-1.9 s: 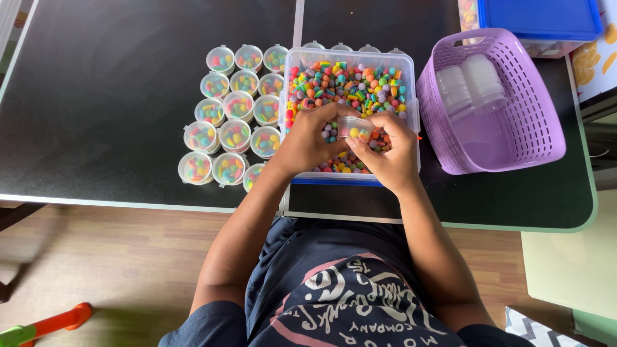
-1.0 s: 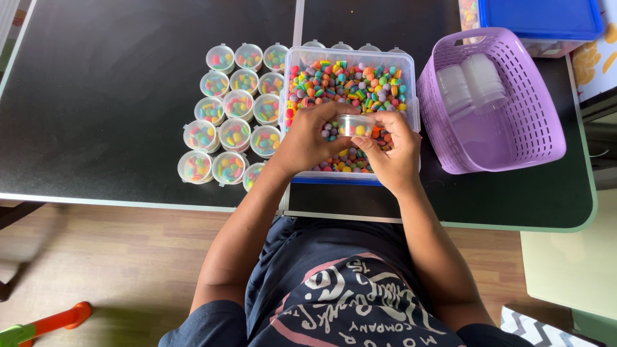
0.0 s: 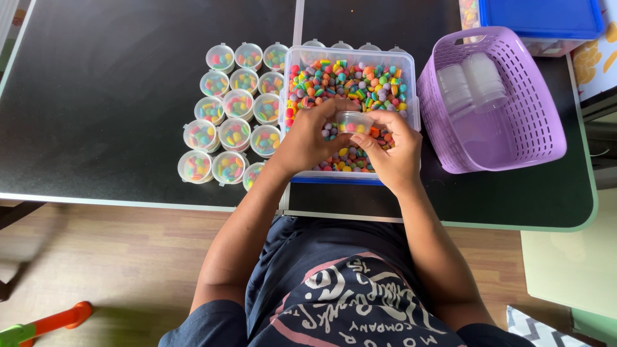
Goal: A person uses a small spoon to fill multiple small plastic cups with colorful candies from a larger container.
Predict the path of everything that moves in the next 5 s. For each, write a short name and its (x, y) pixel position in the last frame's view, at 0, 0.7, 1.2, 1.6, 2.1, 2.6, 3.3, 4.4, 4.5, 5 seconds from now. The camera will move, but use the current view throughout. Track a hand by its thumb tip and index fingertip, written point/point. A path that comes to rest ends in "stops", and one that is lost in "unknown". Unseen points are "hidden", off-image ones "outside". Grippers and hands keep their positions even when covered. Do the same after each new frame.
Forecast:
small clear lidded cup of candies: (355, 123) (355, 128) (355, 129) (356, 131) (355, 132) (357, 129) (355, 124) (351, 122) (353, 123) (245, 79)
left hand: (350, 140)/(357, 108) (348, 140)/(358, 108) (348, 142)/(357, 113) (350, 145)/(359, 118) (350, 145)/(357, 118) (348, 141)/(358, 116) (346, 135)/(352, 110) (363, 141)/(355, 120) (362, 142)/(354, 120) (255, 96)/(246, 63)
right hand: (349, 132)/(366, 115) (345, 137)/(358, 115) (346, 137)/(361, 119) (346, 139)/(361, 121) (345, 139)/(358, 124) (345, 138)/(360, 122) (347, 131)/(365, 112) (352, 132)/(365, 125) (349, 134)/(363, 116) (341, 145)/(365, 105)

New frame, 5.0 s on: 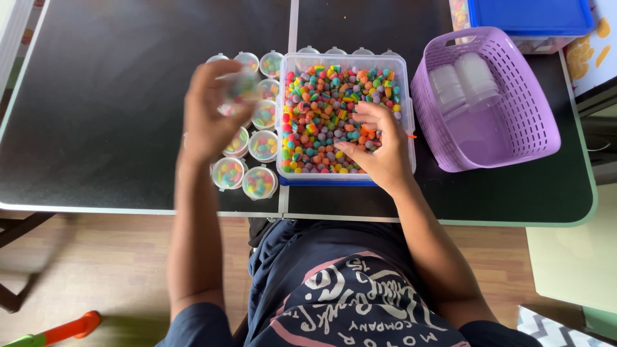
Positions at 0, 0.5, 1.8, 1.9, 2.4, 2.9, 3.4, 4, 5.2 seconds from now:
small clear lidded cup of candies: (241, 87) (192, 105) (208, 110) stops
small clear cup with hinged lid: hidden hidden hidden hidden (488, 96) (498, 98) (363, 133) (329, 117) (309, 102)
small orange plastic spoon: (412, 137) (412, 137) (412, 137) (412, 137) (412, 137) (412, 137) (412, 137) (412, 137) (351, 122)
left hand: (251, 103)/(241, 71) (209, 117)/(186, 85) (336, 126)/(331, 113) (333, 124)/(327, 111) (338, 128)/(326, 115) (337, 128)/(325, 116) (349, 164)/(344, 120) (341, 141)/(322, 99) (330, 116)/(292, 84)
right hand: (337, 147)/(358, 108) (336, 143)/(357, 106) (391, 114)/(381, 113) (434, 89)/(435, 88) (495, 102)/(503, 96) (527, 89)/(508, 82) (381, 137)/(374, 116) (403, 137)/(409, 116) (344, 150)/(345, 132)

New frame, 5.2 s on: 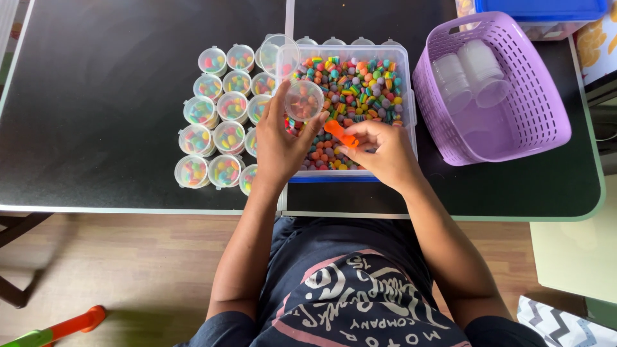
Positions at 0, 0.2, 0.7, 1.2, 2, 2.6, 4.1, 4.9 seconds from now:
small orange plastic spoon: (341, 134) (341, 132) (341, 123) (334, 118) (333, 128) (333, 131) (332, 138) (339, 141)
right hand: (341, 149)/(342, 130) (346, 135)/(346, 122) (347, 127)/(343, 110) (347, 123)/(337, 107) (342, 131)/(330, 120) (340, 134)/(328, 123) (345, 140)/(332, 130) (355, 136)/(342, 128)

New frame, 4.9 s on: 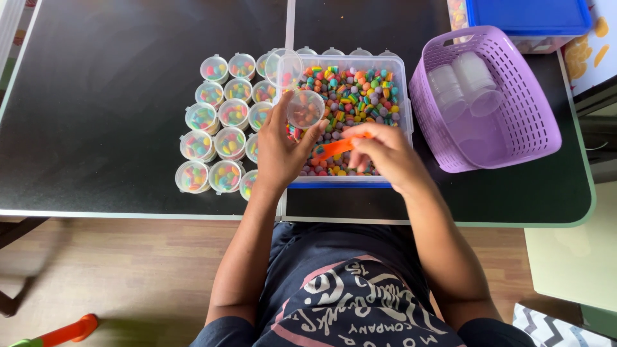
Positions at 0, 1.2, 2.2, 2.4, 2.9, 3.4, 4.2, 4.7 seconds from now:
small clear cup with hinged lid: (305, 109) (321, 123) (321, 124) (321, 123) (317, 117) (311, 112) stops
small orange plastic spoon: (339, 147) (336, 126) (332, 128) (346, 123) (364, 142) (342, 142) (335, 124) (330, 124)
left hand: (326, 124)/(291, 91) (339, 141)/(314, 107) (338, 142)/(314, 107) (337, 141)/(314, 108) (335, 134)/(307, 102) (333, 125)/(298, 93) stops
right hand: (354, 142)/(342, 135) (344, 133)/(330, 116) (345, 132)/(329, 116) (358, 130)/(345, 114) (373, 154)/(363, 140) (354, 144)/(342, 133) (341, 119)/(330, 115) (339, 119)/(328, 116)

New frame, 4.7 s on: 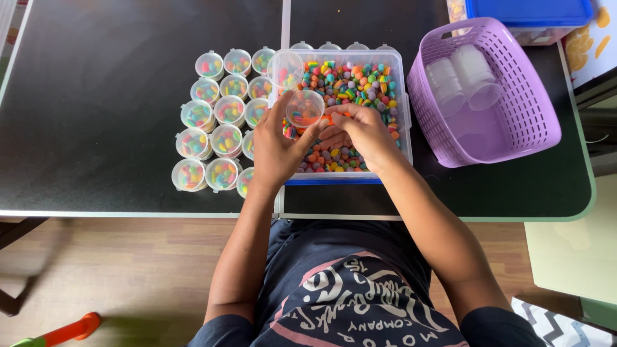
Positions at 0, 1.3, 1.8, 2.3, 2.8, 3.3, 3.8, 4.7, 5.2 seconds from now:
small orange plastic spoon: (326, 120) (354, 107) (338, 108) (334, 104) (332, 103) (342, 100) (353, 99) (357, 114) (356, 117)
left hand: (328, 123)/(291, 90) (329, 128)/(298, 94) stops
right hand: (334, 115)/(324, 113) (378, 105)/(364, 93) (357, 89)/(342, 89) (355, 76)/(337, 86) (363, 76)/(341, 92) (376, 78)/(354, 87) (391, 83)/(368, 88) (368, 103)/(359, 100) (365, 105)/(357, 102)

